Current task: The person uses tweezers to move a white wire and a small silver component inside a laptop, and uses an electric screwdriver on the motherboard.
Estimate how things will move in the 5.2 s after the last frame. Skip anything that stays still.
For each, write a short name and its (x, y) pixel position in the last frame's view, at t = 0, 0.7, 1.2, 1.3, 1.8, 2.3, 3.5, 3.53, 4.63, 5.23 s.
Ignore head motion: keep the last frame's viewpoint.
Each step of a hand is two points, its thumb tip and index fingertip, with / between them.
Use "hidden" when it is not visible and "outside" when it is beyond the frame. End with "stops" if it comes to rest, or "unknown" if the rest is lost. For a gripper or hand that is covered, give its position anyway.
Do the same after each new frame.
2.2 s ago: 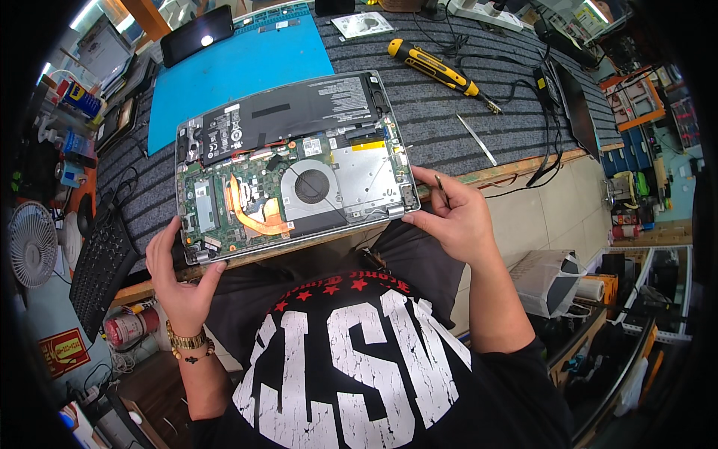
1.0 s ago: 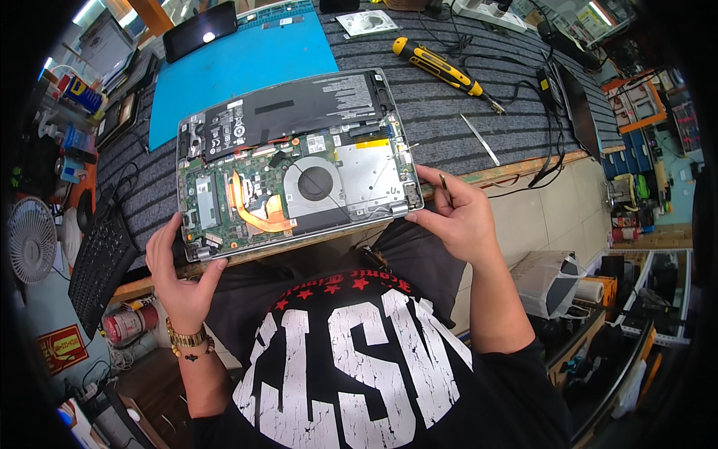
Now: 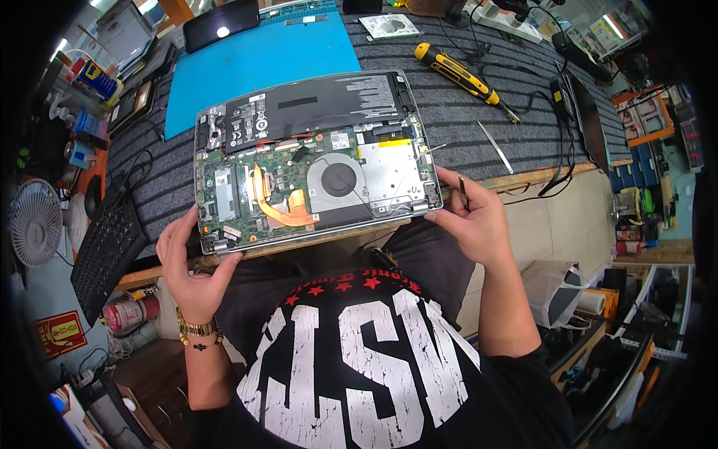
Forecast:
open laptop with exposed motherboard: (317, 162) (317, 162) (316, 163) (316, 163) (314, 163) (310, 166) (308, 168) (309, 168) (302, 151) (302, 151)
dark metal tweezers: (463, 194) (465, 193) (465, 193) (465, 193) (472, 191) (474, 204) (477, 206) (477, 206) (466, 108) (473, 108)
left hand: (234, 255)/(196, 212) (235, 255)/(196, 212) (232, 254)/(195, 214) (234, 255)/(196, 213) (173, 252)/(172, 207) (162, 263)/(166, 219) (164, 255)/(166, 223) (165, 254)/(167, 222) (217, 223)/(197, 183) (219, 223)/(203, 169)
right hand: (431, 218)/(435, 168) (432, 218)/(434, 169) (432, 219)/(434, 170) (431, 218)/(434, 170) (436, 223)/(433, 174) (436, 235)/(432, 181) (438, 239)/(433, 184) (438, 238)/(433, 184) (482, 108)/(479, 96) (486, 109)/(485, 100)

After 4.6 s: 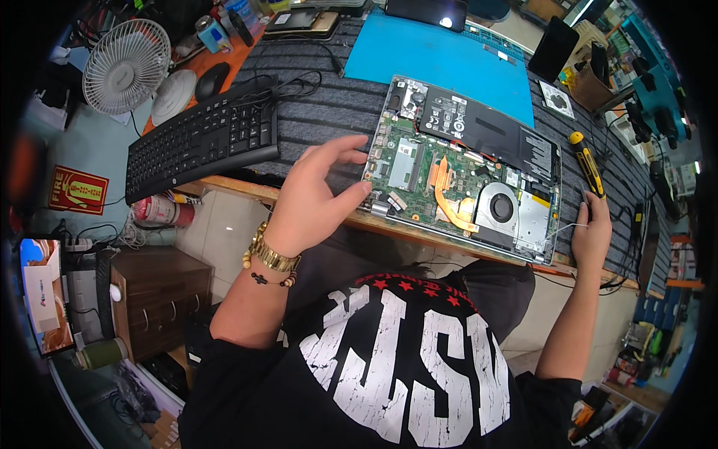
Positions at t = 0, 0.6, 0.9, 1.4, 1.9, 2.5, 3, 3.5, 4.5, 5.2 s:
open laptop with exposed motherboard: (471, 171) (471, 171) (471, 171) (469, 167) (476, 166) (483, 160) stops
yellow and black electric screwdriver: (588, 164) (588, 164) (588, 164) (588, 164) (588, 155) (625, 247) (630, 280) (630, 289) (639, 320) (649, 329)
left hand: (362, 187)/(361, 139) (362, 188)/(372, 130) (360, 188)/(374, 131) (353, 188)/(363, 132) (409, 227)/(371, 139) (423, 211)/(385, 129) (328, 46)/(331, 37) (335, 49)/(336, 47) (532, 274)/(527, 275) (548, 269)/(548, 264)
right hand: (589, 205)/(591, 194) (590, 206)/(592, 198) (590, 206)/(592, 198) (585, 198)/(588, 188) (595, 180)/(602, 159) (639, 237)/(627, 233) (649, 278)/(632, 259) (649, 289)/(633, 268) (659, 318)/(651, 294) (662, 317)/(660, 302)

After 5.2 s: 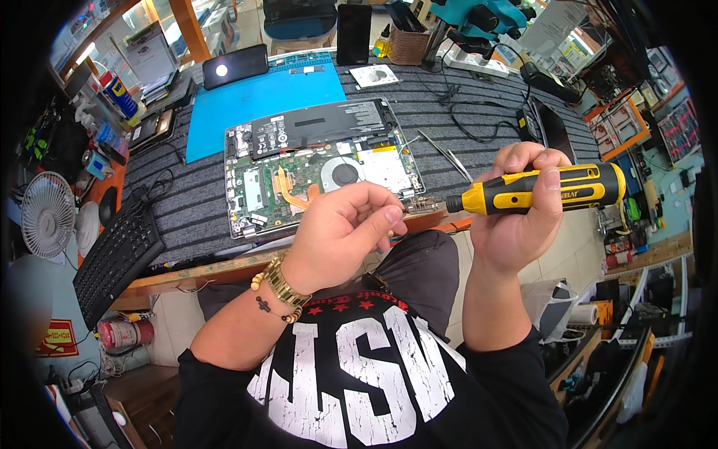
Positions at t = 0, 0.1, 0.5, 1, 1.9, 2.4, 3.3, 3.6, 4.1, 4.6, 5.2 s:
yellow and black electric screwdriver: (538, 191) (540, 183) (495, 127) (474, 120) (480, 127) (471, 117) (526, 157) (523, 155) (497, 131) (476, 124) (481, 129)
left hand: (393, 213)/(398, 209) (389, 211)/(393, 197) (335, 198)/(339, 177) (292, 177)/(300, 159) (182, 133)/(181, 130) (172, 113)/(166, 117) (396, 211)/(393, 204) (396, 208)/(394, 203) (358, 179)/(356, 149) (290, 151)/(289, 128) (172, 145)/(171, 143)
right hand: (550, 169)/(542, 159) (543, 158)/(539, 152) (464, 116)/(476, 118) (440, 117)/(453, 115) (447, 121)/(460, 114) (435, 119)/(451, 110) (530, 142)/(522, 128) (529, 141)/(522, 125) (463, 124)/(481, 117) (440, 125)/(457, 116) (454, 127)/(464, 116)

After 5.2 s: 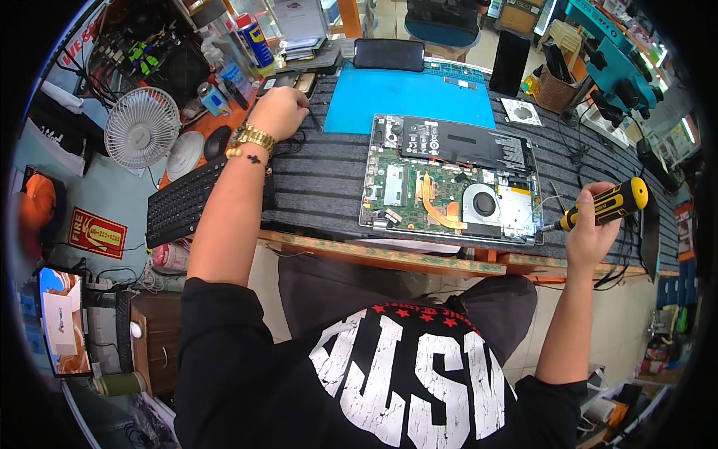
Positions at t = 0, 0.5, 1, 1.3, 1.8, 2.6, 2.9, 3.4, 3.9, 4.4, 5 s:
yellow and black electric screwdriver: (606, 204) (604, 201) (604, 198) (628, 239) (499, 162) (457, 141) (448, 141) (446, 137) (444, 146) (398, 155) (384, 156)
left hand: (308, 109)/(307, 106) (323, 102)/(321, 99) (325, 98)/(319, 98) (320, 91)/(314, 95) (364, 217)/(366, 211) (352, 201)/(355, 198) (348, 191)/(356, 193) (347, 185)/(358, 191) (342, 188)/(350, 179) (370, 235)/(363, 202) (370, 235)/(363, 199)
right hand: (585, 194)/(596, 186) (580, 190)/(593, 185) (579, 187)/(593, 181) (631, 217)/(630, 204) (487, 144)/(483, 110) (454, 110)/(446, 97) (446, 112)/(438, 100) (445, 107)/(439, 95) (440, 121)/(439, 96) (364, 161)/(385, 131) (340, 175)/(360, 144)

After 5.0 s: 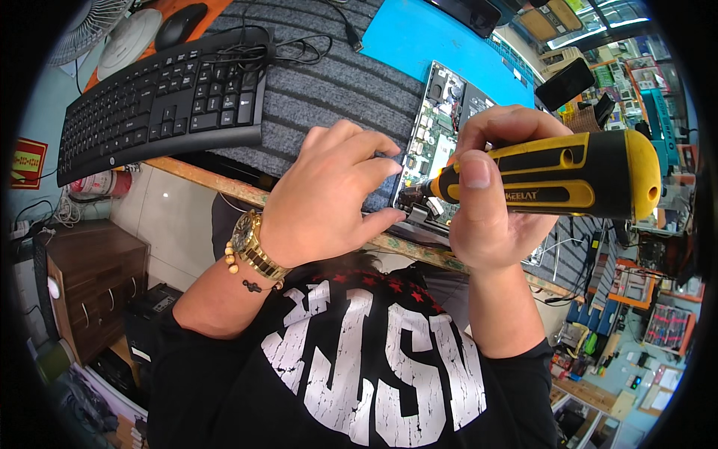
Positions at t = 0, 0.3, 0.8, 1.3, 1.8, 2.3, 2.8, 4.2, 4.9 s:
yellow and black electric screwdriver: (546, 176) (545, 172) (519, 156) (490, 149) (599, 182) (604, 191) (602, 194) (551, 177) (548, 168)
left hand: (389, 216)/(399, 169) (376, 190)/(388, 154) (366, 14)/(361, 13) (362, 9)/(356, 9) (406, 107)/(383, 108) (426, 181)/(419, 174) (422, 161)/(419, 154) (392, 211)/(399, 159) (392, 215)/(398, 161)
right hand: (449, 155)/(493, 122) (453, 158)/(500, 123) (435, 156)/(469, 122) (415, 160)/(449, 123) (588, 155)/(590, 140) (615, 171)/(604, 144) (627, 177)/(609, 146) (483, 157)/(517, 134) (467, 153)/(504, 128)

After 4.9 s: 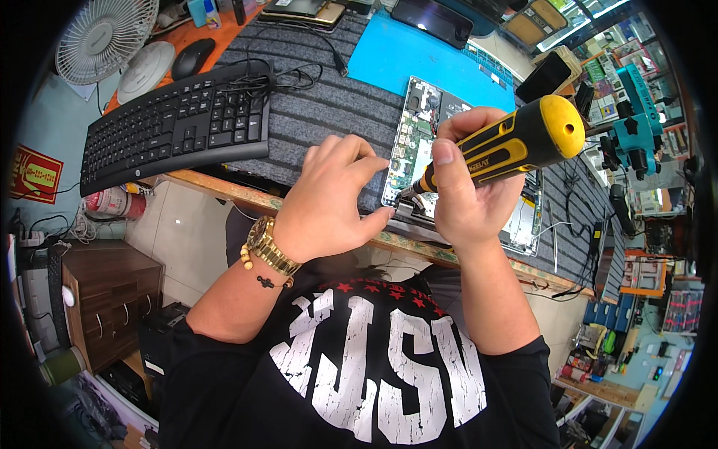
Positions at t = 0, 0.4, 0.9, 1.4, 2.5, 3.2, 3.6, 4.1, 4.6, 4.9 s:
yellow and black electric screwdriver: (504, 147) (504, 146) (500, 143) (495, 136) (561, 209) (579, 231) (581, 238) stops
left hand: (384, 213)/(385, 165) (384, 213)/(385, 166) (383, 213)/(385, 165) (383, 214)/(381, 165) (378, 205)/(384, 165) (382, 209)/(378, 155) (398, 194)/(400, 160) (487, 246)/(489, 234) (498, 208)/(496, 195) (526, 127)/(511, 113)
right hand: (428, 144)/(460, 120) (423, 148)/(453, 122) (423, 150)/(446, 121) (418, 151)/(442, 117) (492, 205)/(522, 165) (572, 241)/(581, 238) (568, 244)/(581, 237) (549, 252)/(562, 241) (547, 221)/(561, 208) (542, 164)/(562, 155)

